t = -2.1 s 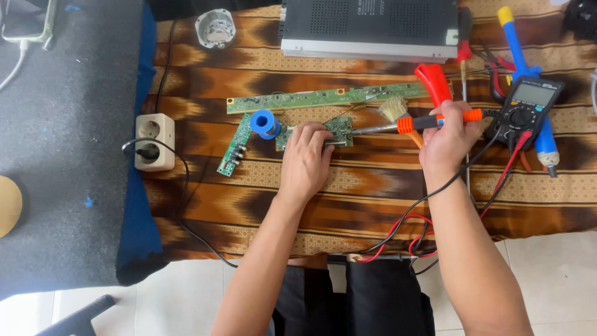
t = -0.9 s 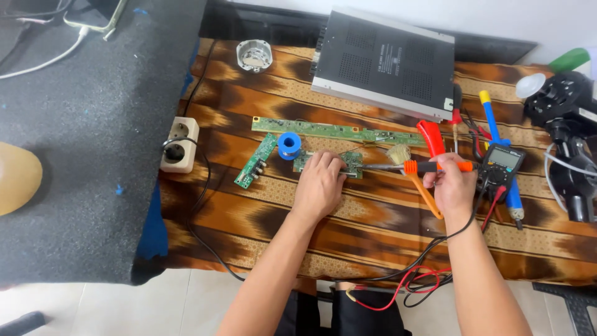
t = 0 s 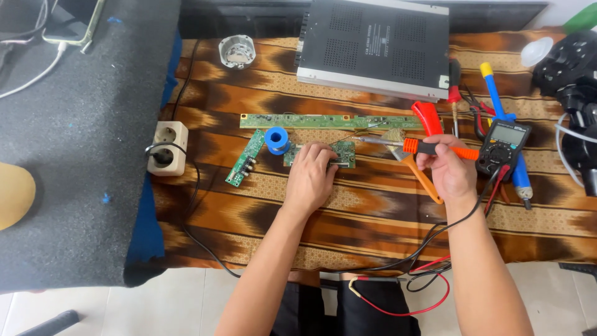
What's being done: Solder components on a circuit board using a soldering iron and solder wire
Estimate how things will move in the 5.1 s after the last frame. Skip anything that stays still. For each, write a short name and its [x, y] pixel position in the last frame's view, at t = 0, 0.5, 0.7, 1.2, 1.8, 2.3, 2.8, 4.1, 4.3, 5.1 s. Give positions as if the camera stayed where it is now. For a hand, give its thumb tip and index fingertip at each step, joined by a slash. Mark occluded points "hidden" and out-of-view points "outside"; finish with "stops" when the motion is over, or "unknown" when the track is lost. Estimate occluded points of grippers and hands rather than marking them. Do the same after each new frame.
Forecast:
right hand: [439, 147]/[425, 139] [434, 150]/[419, 145] stops

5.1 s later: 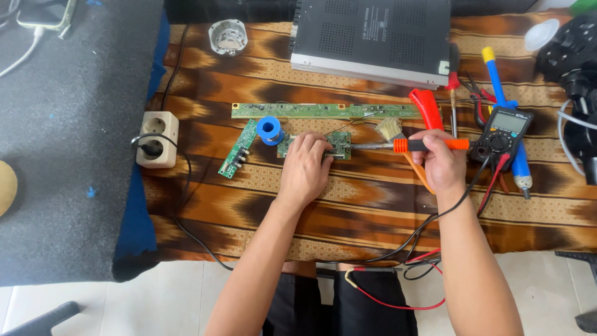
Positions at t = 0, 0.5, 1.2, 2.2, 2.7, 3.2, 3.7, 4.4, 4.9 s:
right hand: [427, 139]/[412, 136] [427, 140]/[412, 138] [429, 138]/[414, 136] [428, 138]/[413, 137] [426, 140]/[411, 138] [425, 139]/[411, 137] [425, 139]/[412, 137] [428, 137]/[413, 137] [441, 134]/[423, 130]

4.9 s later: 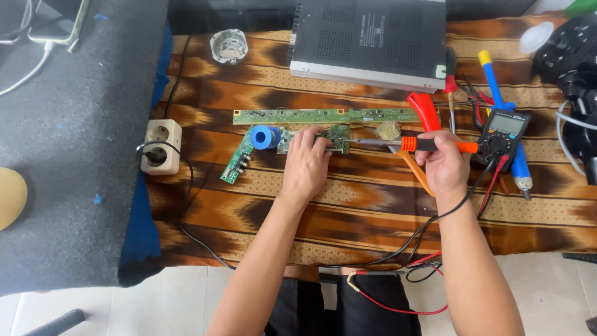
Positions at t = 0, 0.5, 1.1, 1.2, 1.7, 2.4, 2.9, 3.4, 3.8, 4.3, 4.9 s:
orange and black soldering iron: [422, 145] [418, 137] [417, 133] [414, 135] [410, 135] [411, 136] stops
right hand: [440, 138]/[422, 134] [431, 138]/[420, 129] [430, 129]/[415, 125] [427, 129]/[413, 126] [421, 129]/[408, 126] [421, 131]/[409, 129] [418, 133]/[406, 130] stops

